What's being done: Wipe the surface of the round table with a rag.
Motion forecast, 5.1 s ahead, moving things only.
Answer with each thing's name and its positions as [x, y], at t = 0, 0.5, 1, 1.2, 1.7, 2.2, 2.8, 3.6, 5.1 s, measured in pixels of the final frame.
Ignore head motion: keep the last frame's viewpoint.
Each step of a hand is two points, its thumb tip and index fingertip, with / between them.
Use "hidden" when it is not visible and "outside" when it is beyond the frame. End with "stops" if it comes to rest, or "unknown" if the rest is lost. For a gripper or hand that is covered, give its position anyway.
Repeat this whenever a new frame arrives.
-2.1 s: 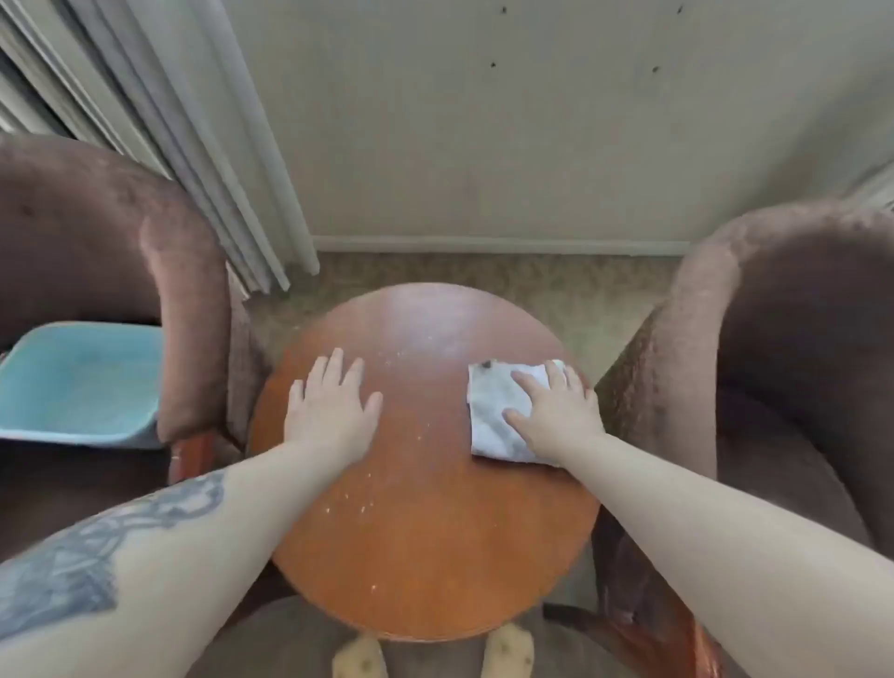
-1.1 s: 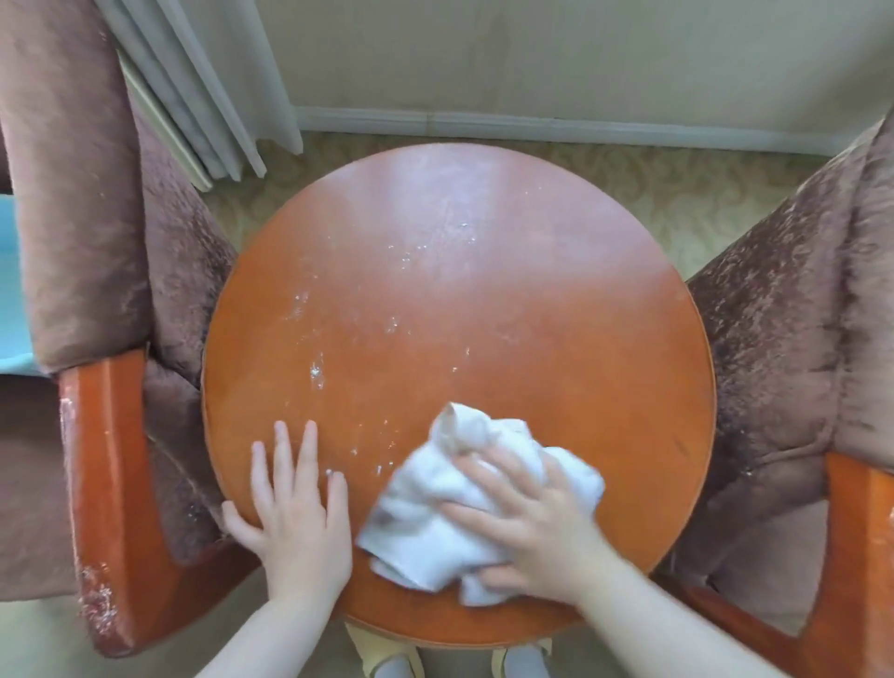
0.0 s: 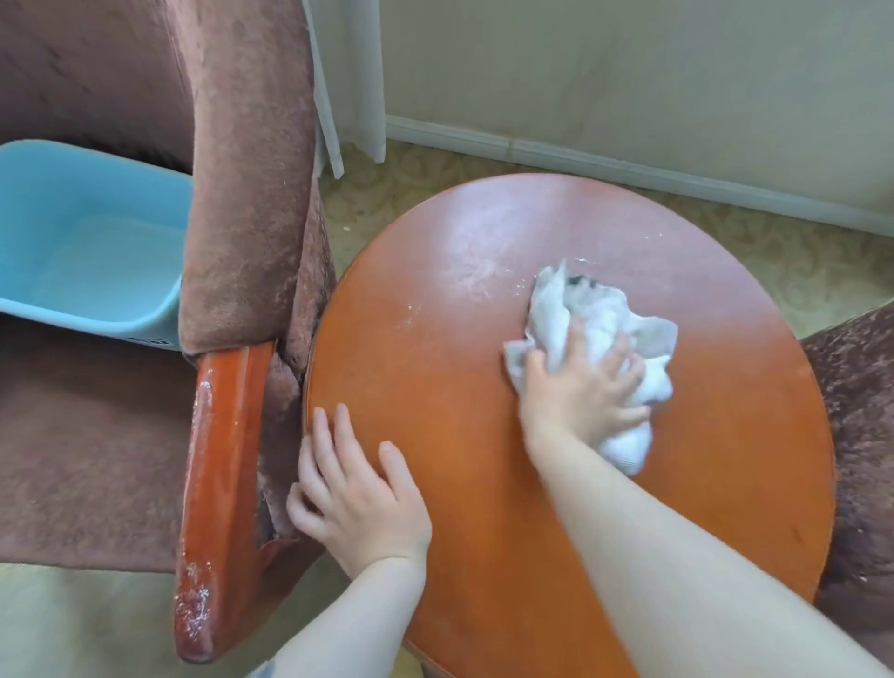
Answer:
white rag: [592, 352] [566, 262] [560, 227] [488, 322] [585, 339] [599, 321] [537, 271] [576, 510] [675, 534]
left hand: [387, 447]/[347, 412] [383, 401]/[354, 358] [390, 399]/[361, 355] [390, 398]/[361, 355] [448, 429]/[427, 363] [460, 423]/[442, 366] [431, 403]/[392, 339] [389, 410]/[367, 359] [451, 466]/[427, 405]
right hand: [525, 351]/[560, 316] [507, 267]/[537, 238] [497, 236]/[526, 207] [495, 369]/[469, 321] [593, 388]/[563, 342] [617, 372]/[582, 328] [496, 291]/[508, 247] [559, 569]/[542, 499] [629, 550]/[659, 492]

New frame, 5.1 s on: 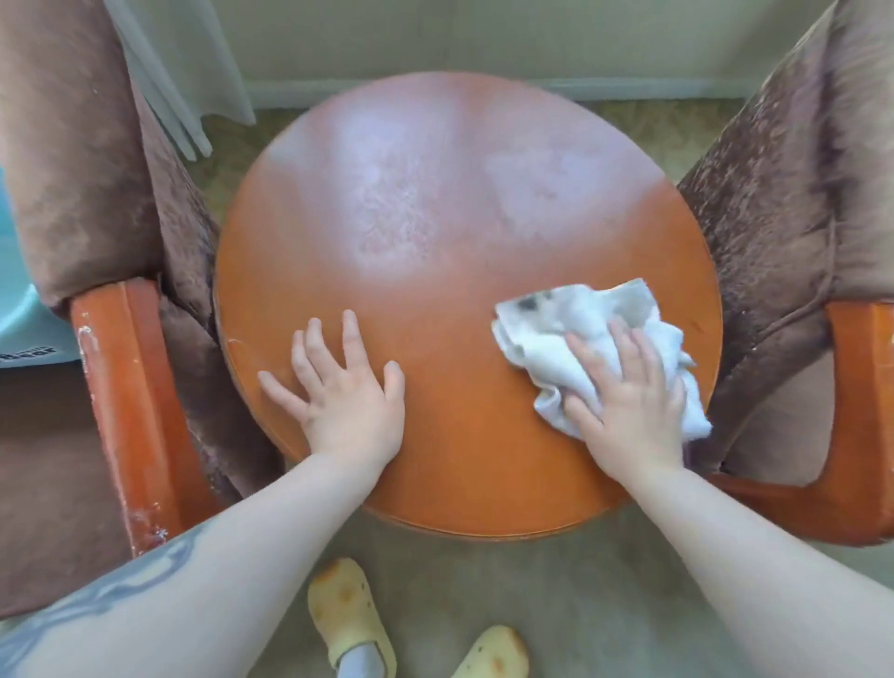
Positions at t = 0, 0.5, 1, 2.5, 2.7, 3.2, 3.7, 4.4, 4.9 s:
white rag: [598, 352] [653, 325] [698, 254] [516, 104] [433, 200] [360, 220] [334, 292] [574, 341] [656, 345]
left hand: [388, 360]/[348, 312] [437, 334]/[433, 283] [424, 259]/[421, 215] [390, 247]/[364, 221] [389, 254]/[364, 240] [335, 222]/[287, 194] [256, 245]/[252, 248] [376, 300]/[347, 257] [476, 339]/[449, 294]
right hand: [565, 381]/[577, 324] [603, 323]/[640, 290] [646, 237]/[687, 220] [469, 127]/[483, 85] [444, 243]/[406, 204] [376, 272]/[338, 239] [295, 365]/[283, 319] [540, 380]/[543, 323] [636, 386]/[633, 330]

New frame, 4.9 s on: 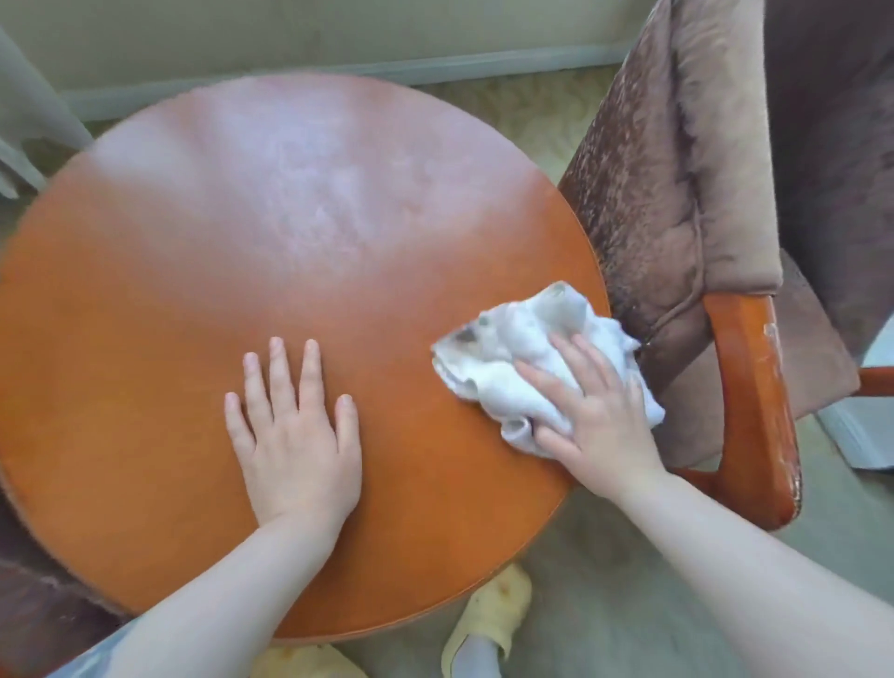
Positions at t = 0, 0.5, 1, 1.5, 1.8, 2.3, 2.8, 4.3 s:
white rag: [545, 366] [516, 355] [487, 313] [520, 227] [297, 281] [248, 220] [146, 204] [435, 175]
left hand: [341, 398]/[307, 347] [329, 397]/[301, 348] [325, 398]/[299, 351] [329, 402]/[303, 359] [317, 404]/[309, 368] [168, 300]/[161, 268] [132, 275]/[92, 240] [177, 296]/[158, 263]
right hand: [529, 414]/[520, 352] [517, 406]/[488, 353] [483, 365]/[462, 313] [495, 264]/[504, 215] [320, 334]/[278, 286] [258, 280]/[228, 231] [151, 263]/[133, 217] [413, 218]/[423, 166]

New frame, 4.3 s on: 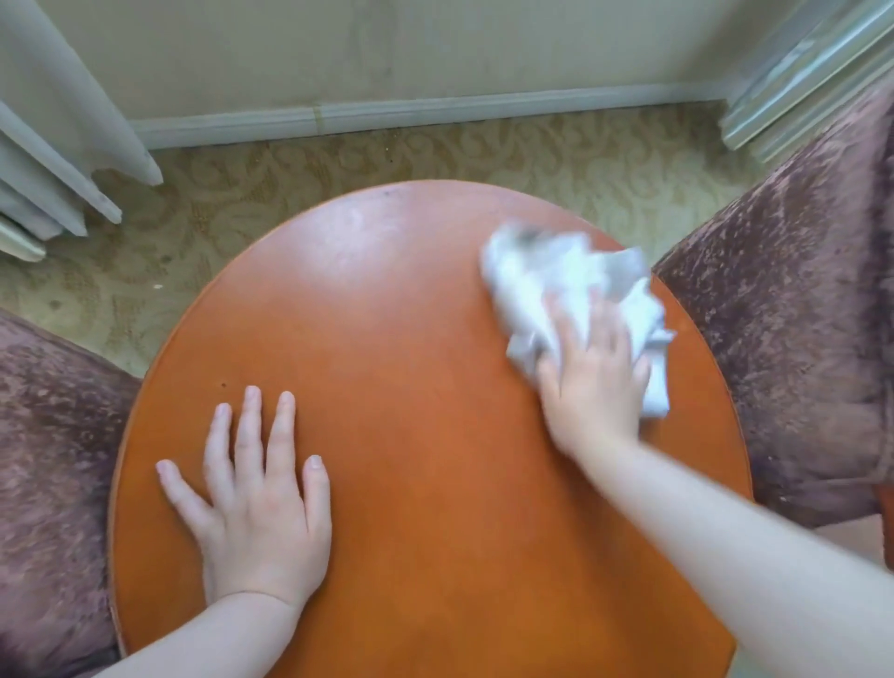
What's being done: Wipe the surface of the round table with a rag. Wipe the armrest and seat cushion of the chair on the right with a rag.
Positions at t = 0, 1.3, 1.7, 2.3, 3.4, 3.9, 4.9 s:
white rag: [576, 310] hidden outside [676, 620] outside outside outside

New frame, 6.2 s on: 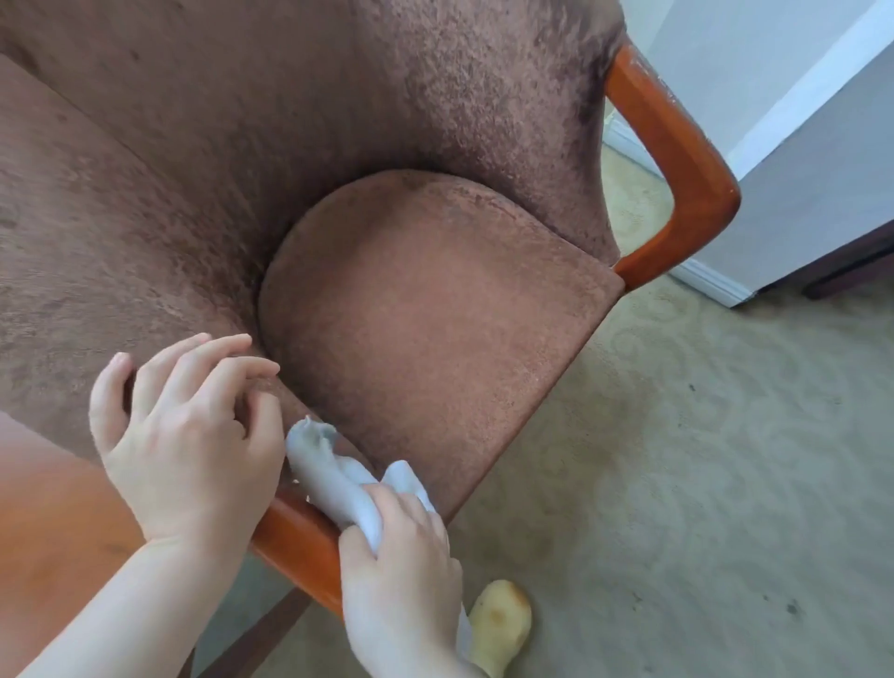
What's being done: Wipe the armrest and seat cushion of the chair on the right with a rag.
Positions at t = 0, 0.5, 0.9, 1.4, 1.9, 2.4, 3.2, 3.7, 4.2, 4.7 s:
white rag: [366, 496] [526, 307] [456, 367] [528, 364] [511, 283] [382, 287] [492, 287] [608, 70] [702, 83] [712, 133]
left hand: [246, 378]/[267, 378] [338, 429]/[330, 383] [373, 384]/[320, 365] [389, 385]/[341, 378] [377, 349]/[346, 319] [347, 352]/[296, 343] [415, 357]/[383, 325] [504, 133]/[483, 92] [643, 37]/[634, 29] outside
right hand: [369, 530]/[366, 481] [525, 308]/[520, 302] [502, 392]/[472, 375] [567, 360]/[527, 365] [549, 281]/[506, 279] [421, 282]/[390, 286] [478, 336]/[453, 298] [644, 64]/[613, 50] [699, 88]/[699, 92] [724, 148]/[713, 144]

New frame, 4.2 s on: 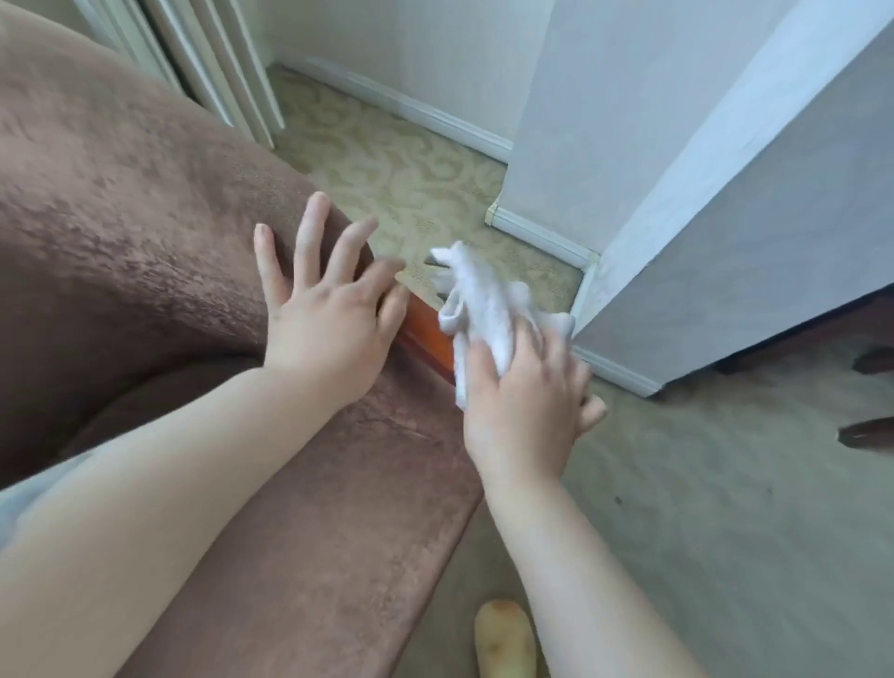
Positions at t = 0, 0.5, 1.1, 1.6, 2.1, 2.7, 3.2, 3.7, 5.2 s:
white rag: [489, 315] [528, 348] [557, 403] [522, 484] [414, 332] [502, 353] [531, 367] [518, 380] [467, 433]
left hand: [393, 275]/[396, 247] [366, 232]/[367, 212] [366, 227]/[355, 247] [395, 260]/[378, 278] [369, 289]/[364, 231] [345, 274]/[352, 225] [384, 274]/[380, 230] [391, 276]/[374, 242] [195, 600]/[179, 531]
right hand: [478, 335]/[496, 313] [543, 371]/[534, 357] [557, 390]/[554, 406] [528, 439]/[522, 443] [444, 415]/[414, 342] [523, 398]/[511, 348] [520, 381]/[515, 389] [518, 397]/[509, 400] [436, 491]/[411, 447]

